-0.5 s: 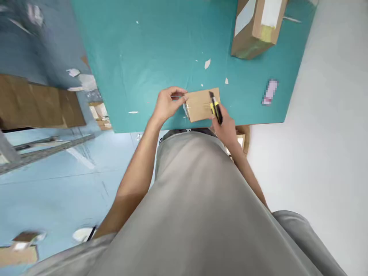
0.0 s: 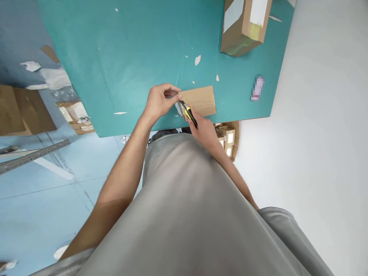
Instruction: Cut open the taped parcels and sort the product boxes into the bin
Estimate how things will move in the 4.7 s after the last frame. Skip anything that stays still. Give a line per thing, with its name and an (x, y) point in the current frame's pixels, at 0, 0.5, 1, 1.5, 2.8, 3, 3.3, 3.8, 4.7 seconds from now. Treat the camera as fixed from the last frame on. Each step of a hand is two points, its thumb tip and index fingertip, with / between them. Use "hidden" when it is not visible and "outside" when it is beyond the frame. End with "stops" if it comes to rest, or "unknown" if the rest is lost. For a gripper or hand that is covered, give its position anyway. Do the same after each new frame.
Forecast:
yellow and black utility knife: (189, 114) (185, 114) (185, 113) (185, 114) (222, 111) (222, 111) (221, 111) (221, 108) (224, 107)
left hand: (182, 96)/(180, 94) (181, 97)/(180, 94) (182, 97)/(181, 94) (183, 97)/(182, 94) (202, 103)/(202, 93) (214, 110)/(216, 103) (213, 108)/(213, 102) (211, 108)/(210, 102) (210, 108)/(209, 102)
right hand: (191, 120)/(189, 106) (189, 123)/(189, 107) (189, 125)/(188, 104) (189, 125)/(190, 104) (214, 115)/(217, 103) unknown

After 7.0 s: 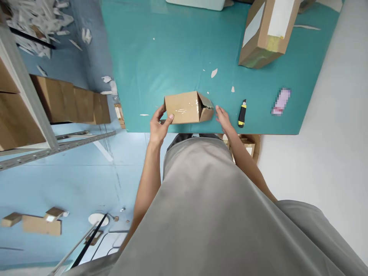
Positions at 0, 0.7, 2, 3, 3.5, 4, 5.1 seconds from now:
small brown cardboard parcel: (187, 107) (205, 107) (204, 103) (202, 105) (203, 107) (205, 110) (203, 111)
crumpled white packing paper: hidden hidden (204, 108) (204, 108) (206, 110) (209, 112) (97, 106)
right hand: (216, 104)/(215, 105) (221, 108)/(223, 103) (222, 84)/(225, 85) (232, 109)/(235, 100) (223, 112)/(221, 104) (219, 115)/(218, 106) (183, 124)/(182, 120)

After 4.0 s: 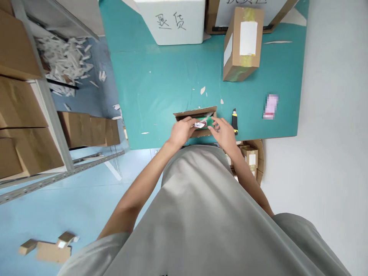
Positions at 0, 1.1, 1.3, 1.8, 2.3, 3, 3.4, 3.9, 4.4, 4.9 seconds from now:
green and pink product box: (204, 123) (204, 123) (204, 123) (202, 123) (200, 120) (193, 93) (180, 62) (144, 67) (136, 78) (126, 95)
crumpled white packing paper: (200, 124) (105, 131) hidden hidden hidden hidden hidden hidden hidden hidden
left hand: (195, 126)/(200, 122) (111, 124)/(95, 122) (157, 124)/(157, 117) (179, 130)/(182, 116) (179, 128)/(179, 111) (171, 117)/(178, 105) (155, 84)/(149, 71) outside (14, 21)/(41, 8) unknown
right hand: (208, 126)/(207, 117) (174, 138)/(174, 134) (199, 129)/(198, 127) (192, 122)/(189, 119) (192, 120)/(188, 117) (188, 96)/(208, 54) (205, 23)/(194, 40) (156, 102)/(165, 73) (137, 111)/(148, 88) (133, 120)/(137, 113)

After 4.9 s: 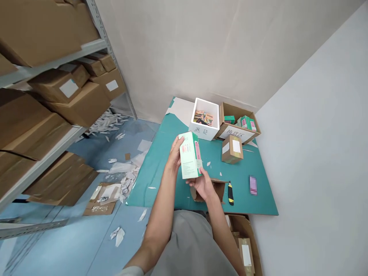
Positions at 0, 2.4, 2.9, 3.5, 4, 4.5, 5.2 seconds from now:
green and pink product box: (190, 155) (196, 153) (201, 154) (197, 155) (205, 155) (200, 158) (207, 157)
right hand: (199, 166)/(192, 165) (193, 172)/(205, 161) (204, 168)/(205, 163) (199, 171)/(209, 159) (206, 170)/(207, 166) (207, 171)/(203, 169) (209, 174)/(215, 166)

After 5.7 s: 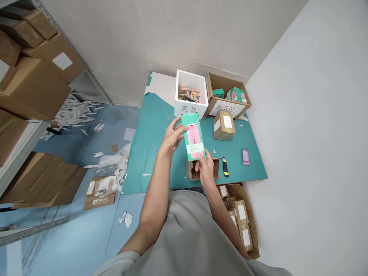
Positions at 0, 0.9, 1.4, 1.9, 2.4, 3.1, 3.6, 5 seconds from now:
green and pink product box: (193, 136) (194, 138) (213, 139) (216, 139) (220, 123) (227, 94) stops
left hand: (190, 127)/(184, 117) (189, 123)/(184, 116) (197, 131)/(188, 122) (229, 137)/(221, 136) (236, 120)/(230, 120) (223, 118)/(218, 121) (188, 151)/(184, 153) unknown
right hand: (198, 153)/(200, 146) (205, 148)/(199, 154) (226, 146)/(224, 150) (235, 139)/(228, 140) (238, 122)/(234, 124) (234, 120)/(228, 123) (228, 149)/(225, 151) (211, 156)/(210, 160)

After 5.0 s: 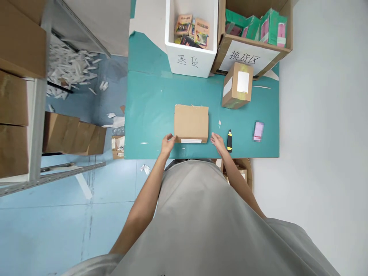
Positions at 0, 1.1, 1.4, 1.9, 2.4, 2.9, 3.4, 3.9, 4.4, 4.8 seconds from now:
small brown cardboard parcel: hidden (192, 117) (193, 120) (185, 112) (196, 109) (201, 120) (206, 124) (212, 128) (210, 149) (208, 197)
right hand: (211, 130)/(211, 133) (203, 134)/(202, 133) (200, 143)/(201, 139) (195, 131)/(193, 129) (208, 121)/(220, 117) (221, 126)/(218, 124) (226, 128)/(222, 134) (236, 134)/(235, 132) unknown

